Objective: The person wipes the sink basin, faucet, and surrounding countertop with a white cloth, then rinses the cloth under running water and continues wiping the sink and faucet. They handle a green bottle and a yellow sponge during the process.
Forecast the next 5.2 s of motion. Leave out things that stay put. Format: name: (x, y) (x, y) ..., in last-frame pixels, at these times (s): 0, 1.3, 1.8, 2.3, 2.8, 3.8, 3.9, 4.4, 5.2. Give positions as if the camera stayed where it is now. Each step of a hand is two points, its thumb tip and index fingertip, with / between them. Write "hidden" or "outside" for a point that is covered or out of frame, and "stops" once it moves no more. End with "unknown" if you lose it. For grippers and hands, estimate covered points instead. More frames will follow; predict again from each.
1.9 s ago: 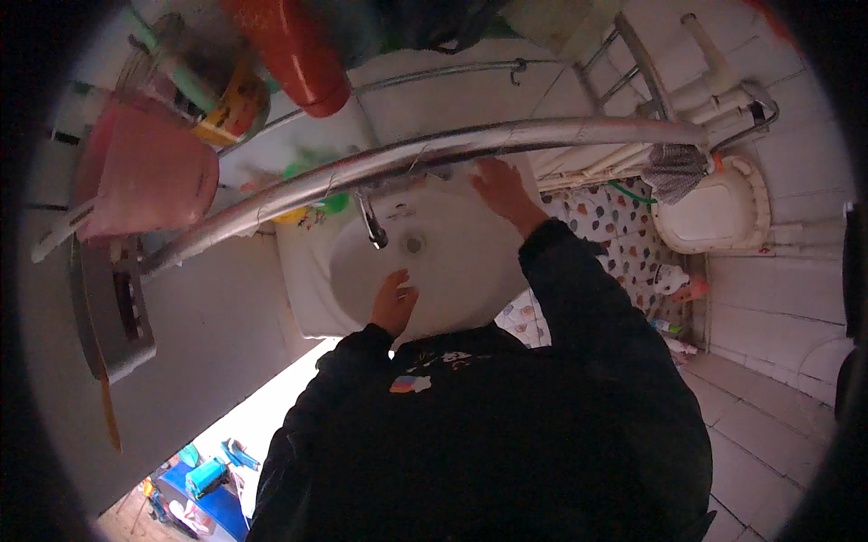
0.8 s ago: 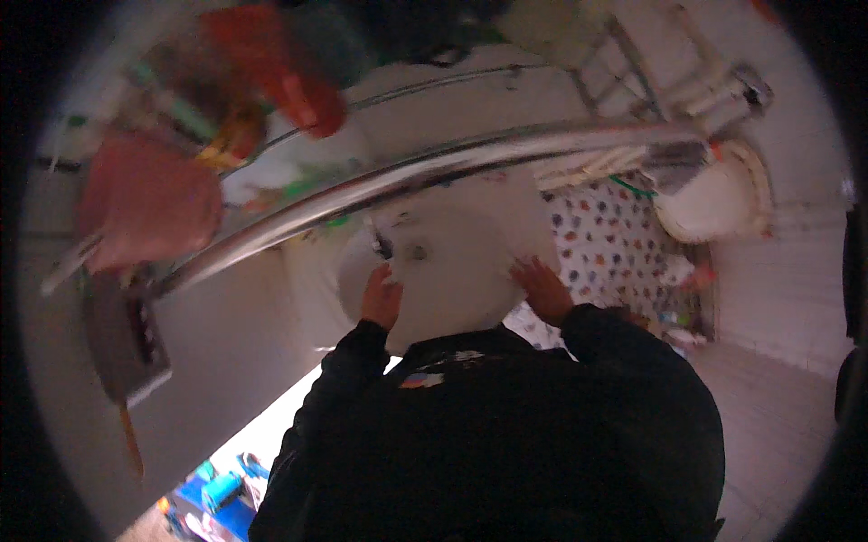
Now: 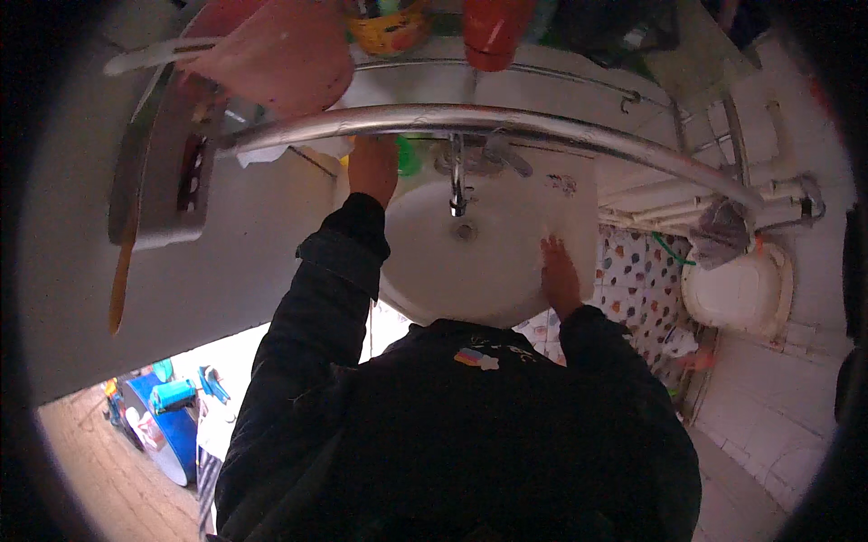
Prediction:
white cloth: (549, 236) (408, 173) (406, 175) (394, 189) (377, 218) (411, 172) (392, 183) (399, 178) (372, 194)
green bottle: (404, 156) (286, 215) (292, 197) (295, 197) (308, 203) (320, 200) (322, 196) (320, 197) (298, 228)
left hand: (389, 148)/(387, 140) (321, 223)/(309, 204) (323, 213)/(312, 196) (342, 218)/(322, 193) (347, 216)/(333, 190) (343, 215)/(335, 191) (345, 214)/(336, 190) (339, 221)/(331, 193) (328, 248)/(315, 228)
right hand: (547, 265)/(541, 239) (420, 188)/(410, 166) (410, 171)/(401, 152) (401, 190)/(390, 178) (393, 225)/(373, 208) (415, 194)/(408, 175) (405, 204)/(394, 189) (403, 178)/(395, 158) (387, 217)/(377, 199)

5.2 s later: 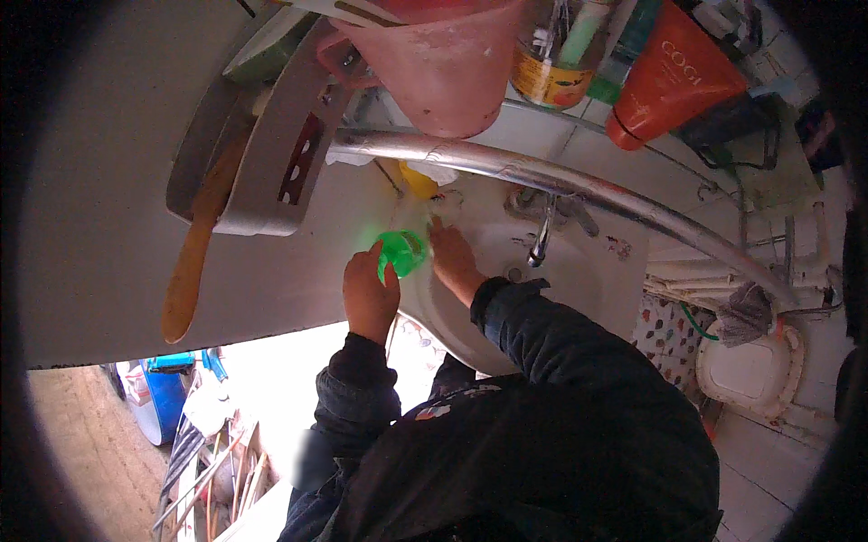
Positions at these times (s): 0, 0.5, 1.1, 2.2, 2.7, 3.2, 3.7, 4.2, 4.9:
white cloth: (431, 220) (479, 199) (480, 207) (441, 250) (406, 253) (500, 349) (593, 231) (600, 272) (610, 250)
green bottle: (401, 253) (388, 285) (386, 285) (383, 287) (385, 286) (457, 230) (464, 190) stops
left hand: (387, 267)/(378, 244) (375, 283)/(366, 273) (379, 284)/(371, 275) (379, 285)/(370, 275) (367, 285)/(357, 275) (434, 209)/(424, 201) (422, 162)/(442, 141) (417, 160)/(428, 141) (387, 159)/(384, 139)
right hand: (442, 245)/(435, 226) (480, 230)/(472, 211) (482, 232)/(478, 215) (446, 250)/(437, 234) (419, 281)/(406, 266) (517, 369)/(495, 360) (597, 255)/(592, 234) (592, 296)/(595, 273) (608, 277)/(611, 255)

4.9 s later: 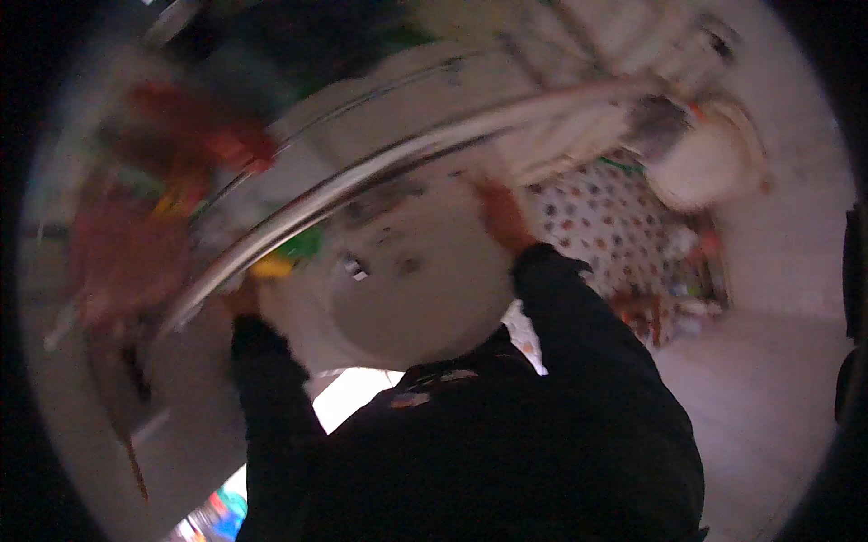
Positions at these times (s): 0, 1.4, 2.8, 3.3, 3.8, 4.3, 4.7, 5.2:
white cloth: (473, 179) (280, 255) (325, 344) (293, 281) (333, 334) (285, 257) (295, 269) (337, 338)
yellow bottle with orange pump: (271, 267) (316, 370) (317, 379) (303, 373) (307, 378) (303, 376) (306, 376) (286, 332)
left hand: (249, 260)/(237, 248) (317, 380)/(302, 378) (320, 386)/(299, 385) (313, 391)/(290, 391) (311, 386)/(287, 384) (309, 386)/(284, 385) (313, 388)/(289, 385) (277, 334)/(257, 330)
right hand: (490, 202)/(477, 182) (287, 266)/(276, 248) (345, 352)/(328, 348) (315, 284)/(297, 280) (362, 352)/(335, 351) (302, 281)/(291, 260) (312, 289)/(297, 273) (357, 347)/(340, 341)

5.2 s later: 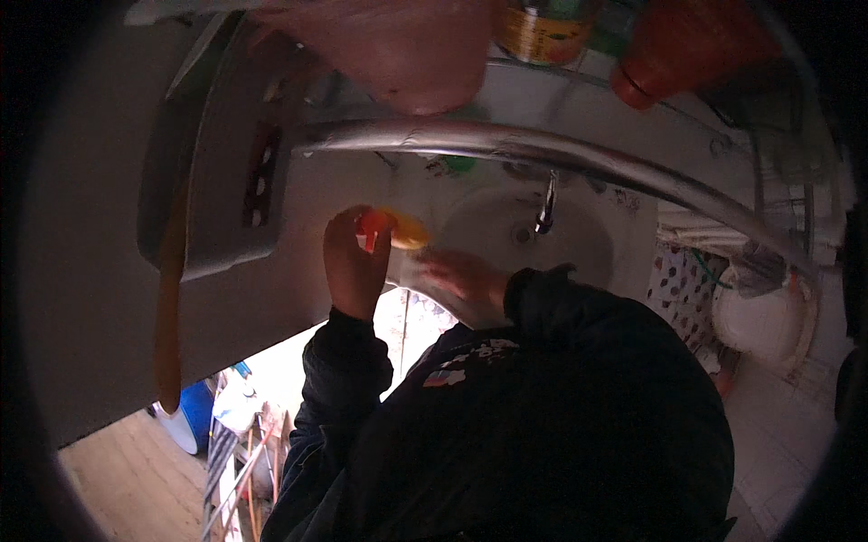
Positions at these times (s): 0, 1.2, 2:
white cloth: (418, 260) (409, 279) (410, 196)
left hand: (385, 227)/(365, 210) (388, 149)/(382, 140) (406, 195)/(393, 179)
right hand: (433, 280)/(418, 264) (433, 308)/(409, 287) (416, 231)/(404, 221)

